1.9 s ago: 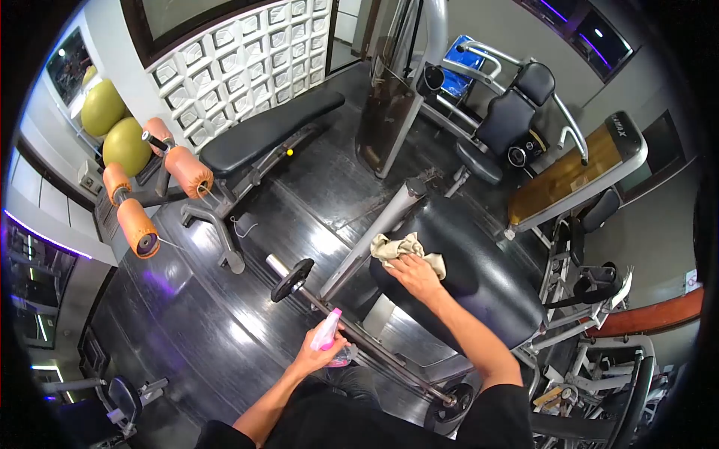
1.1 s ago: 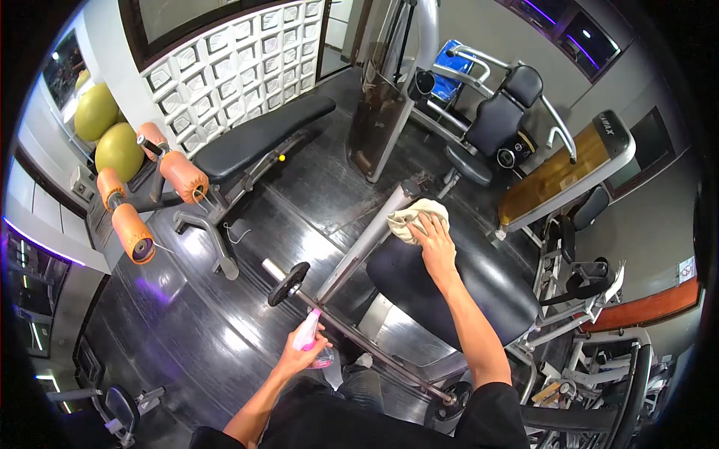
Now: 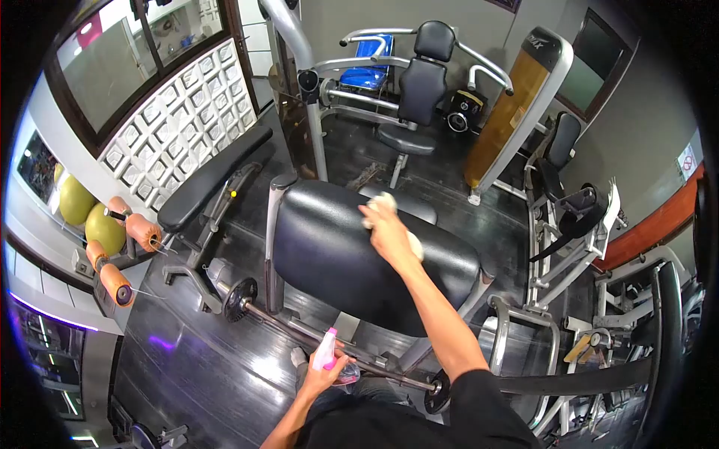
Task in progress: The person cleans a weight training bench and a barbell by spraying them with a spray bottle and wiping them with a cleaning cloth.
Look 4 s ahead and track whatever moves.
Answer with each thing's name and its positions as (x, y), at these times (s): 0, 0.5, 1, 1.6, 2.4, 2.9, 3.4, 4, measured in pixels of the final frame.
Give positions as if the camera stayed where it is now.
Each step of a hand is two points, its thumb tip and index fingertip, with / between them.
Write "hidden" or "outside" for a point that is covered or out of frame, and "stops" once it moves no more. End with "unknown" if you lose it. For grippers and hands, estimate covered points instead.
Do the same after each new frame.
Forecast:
beige cleaning cloth: (384, 213) (432, 232) (477, 223) (461, 283) (457, 298) (440, 280) (399, 328) (420, 275)
pink and white spray bottle: (333, 357) (352, 359) (348, 357) (347, 359) (347, 364) (342, 367) (337, 371) (325, 371)
left hand: (347, 357)/(343, 345) (366, 361)/(361, 349) (361, 359)/(356, 347) (361, 362)/(358, 351) (361, 365)/(358, 354) (356, 369)/(352, 358) (350, 372)/(346, 360) (339, 370)/(335, 359)
right hand: (376, 226)/(364, 210) (447, 246)/(425, 234) (472, 234)/(463, 217) (445, 315)/(440, 299) (457, 303)/(465, 288) (434, 290)/(434, 272) (421, 322)/(415, 309) (413, 292)/(400, 282)

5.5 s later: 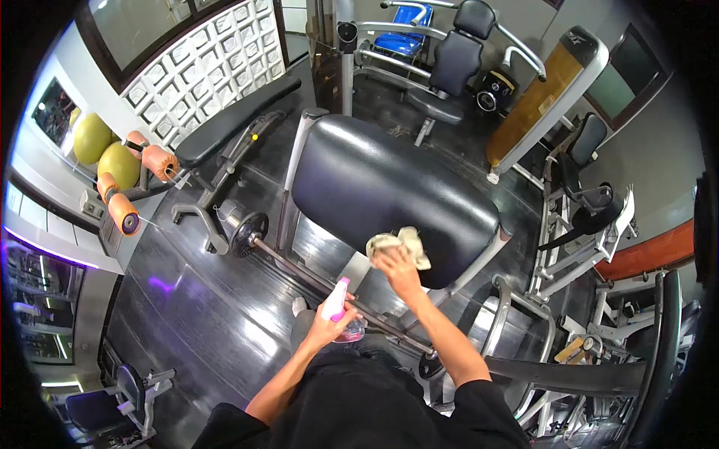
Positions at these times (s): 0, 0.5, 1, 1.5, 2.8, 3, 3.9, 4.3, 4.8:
beige cleaning cloth: (399, 247) (364, 276) (371, 232) (396, 194) (341, 251) (367, 239) (339, 135) (320, 129) (343, 166)
pink and white spray bottle: (340, 310) (332, 316) (323, 316) (313, 313) (352, 257) (395, 250) (421, 260) (424, 272) (412, 275)
left hand: (354, 310)/(352, 296) (346, 316)/(341, 300) (337, 316)/(333, 303) (326, 313)/(322, 301) (370, 270)/(357, 245) (387, 274)/(378, 237) (347, 146)/(344, 138) (338, 138)/(327, 125) (349, 177)/(345, 172)
right hand: (385, 266)/(377, 258) (379, 253)/(371, 246) (368, 243)/(359, 236) (397, 197)/(393, 181) (352, 296)/(357, 247) (380, 266)/(393, 236) (415, 259)/(424, 237) (415, 270)/(424, 247) (404, 275)/(412, 255)

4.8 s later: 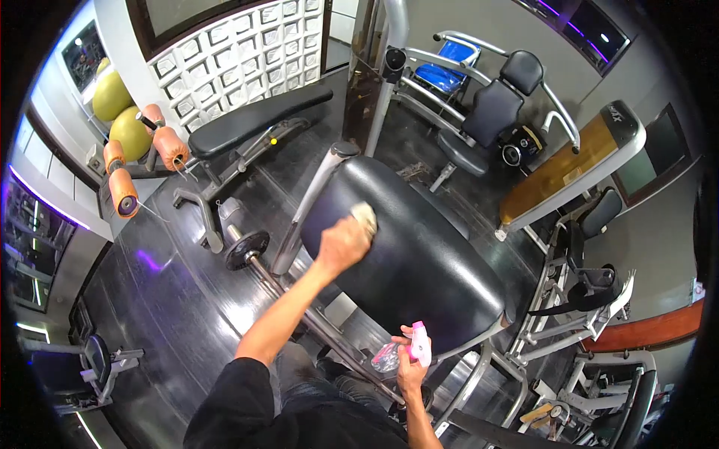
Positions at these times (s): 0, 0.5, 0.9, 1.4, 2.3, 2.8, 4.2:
beige cleaning cloth: (363, 219) (328, 193) (384, 251) (391, 288) (333, 232) (341, 260) (303, 228)
pink and white spray bottle: (408, 348) (397, 343) (397, 339) (394, 352) (396, 352) (392, 352) (368, 354)
left hand: (366, 232)/(363, 226) (340, 207)/(337, 199) (372, 258)/(375, 256) (381, 291)/(388, 295) (344, 248)/(339, 245) (344, 271)/(338, 268) (301, 217)/(298, 215)
right hand: (400, 346)/(412, 328) (389, 342)/(399, 322) (391, 340)/(401, 319) (387, 351)/(397, 332) (388, 352)/(399, 333) (385, 351)/(396, 333) (363, 353)/(372, 334)

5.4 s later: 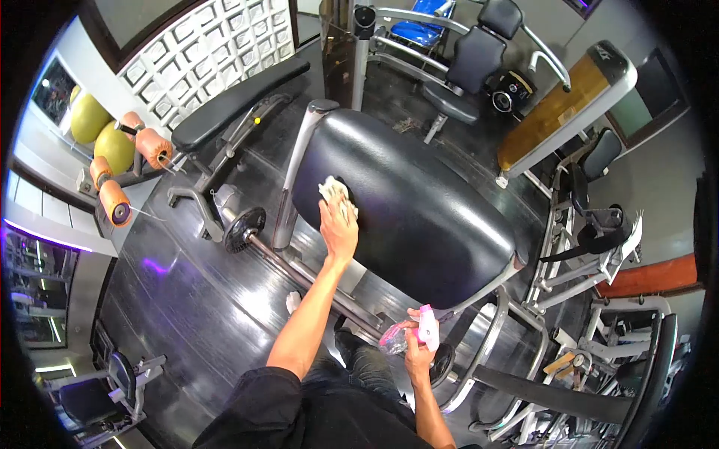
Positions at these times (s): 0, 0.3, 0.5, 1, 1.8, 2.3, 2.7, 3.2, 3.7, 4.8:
beige cleaning cloth: (337, 196) (379, 246) (430, 279) (431, 359) (429, 404) (482, 376) (519, 336) (497, 313) (507, 304) (495, 279)
pink and white spray bottle: (416, 331) (429, 341) (438, 350) (449, 382) (414, 433) (477, 411) (496, 374) (516, 341) (494, 303) (459, 346)
left hand: (348, 205)/(340, 195) (394, 259)/(391, 247) (434, 295)/(438, 282) (422, 389)/(439, 355) (419, 435)/(432, 418) (477, 414)/(494, 396) (501, 373)/(510, 352) (524, 346)/(523, 331) (501, 309)/(498, 297) (468, 353)/(464, 331)
right hand: (407, 331)/(419, 312) (420, 339)/(432, 321) (430, 349)/(444, 332) (436, 385)/(456, 368) (416, 447)/(443, 425) (480, 384)/(482, 364) (528, 339)/(526, 327) (503, 319)/(491, 312) (519, 307)/(510, 294) (484, 294)/(496, 275)

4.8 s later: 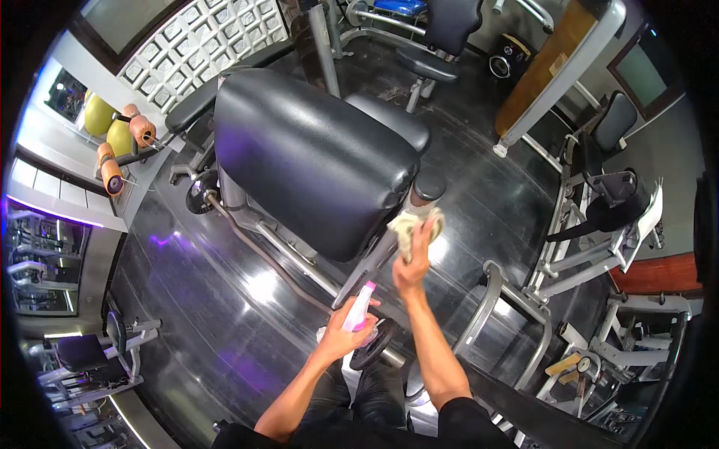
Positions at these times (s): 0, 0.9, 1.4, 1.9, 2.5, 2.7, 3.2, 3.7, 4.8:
beige cleaning cloth: (415, 230) (442, 174) (441, 166) (431, 221) (448, 193) (442, 165) (442, 215) (384, 279) (445, 186)
pink and white spray bottle: (358, 312) (352, 317) (360, 325) (362, 332) (332, 338) (335, 340) (369, 341) (362, 339) (346, 338)
left hand: (371, 324)/(369, 294) (364, 328)/(365, 306) (375, 337)/(375, 312) (377, 342)/(377, 323) (348, 347)/(346, 323) (351, 348)/(350, 326) (381, 349)/(384, 323) (373, 349)/(376, 325) (358, 348)/(359, 325)
right hand: (405, 251)/(408, 221) (417, 217)/(416, 192) (437, 164)/(434, 166) (401, 244)/(406, 214) (451, 184)/(454, 166) (453, 157)/(442, 149) (433, 215)/(446, 201) (392, 262)/(391, 256) (411, 220)/(414, 191)

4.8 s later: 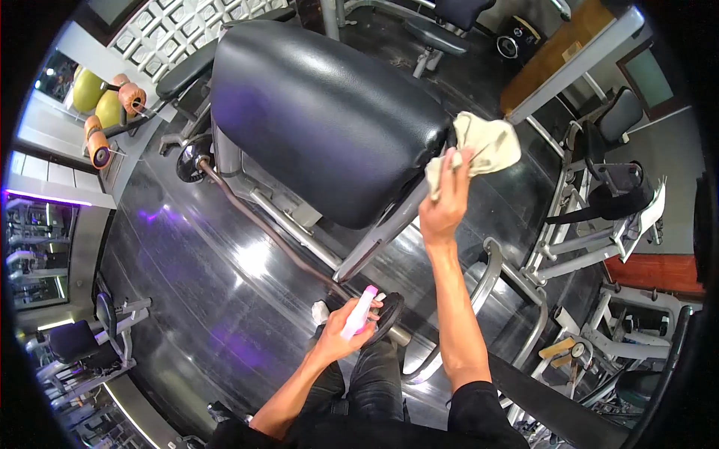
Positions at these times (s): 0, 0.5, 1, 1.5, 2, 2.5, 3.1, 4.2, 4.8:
beige cleaning cloth: (477, 149) (434, 198) (457, 131) (461, 120) (464, 122) (467, 128) (464, 125) (425, 189) (388, 237)
pink and white spray bottle: (359, 315) (337, 310) (344, 309) (357, 316) (367, 301) (365, 311) (366, 306) (344, 319) (301, 322)
left hand: (373, 326)/(375, 301) (353, 321)/(353, 296) (358, 319)/(358, 291) (373, 325)/(372, 304) (383, 312)/(383, 283) (383, 322)/(383, 300) (385, 314)/(384, 295) (359, 330)/(359, 308) (314, 332)/(315, 312)
right hand: (437, 185)/(445, 152) (424, 211)/(413, 196) (458, 112)/(459, 120) (463, 112)/(467, 113) (466, 117)/(470, 115) (468, 137)/(473, 125) (455, 128)/(466, 122) (412, 202)/(403, 188) (388, 247)/(375, 229)

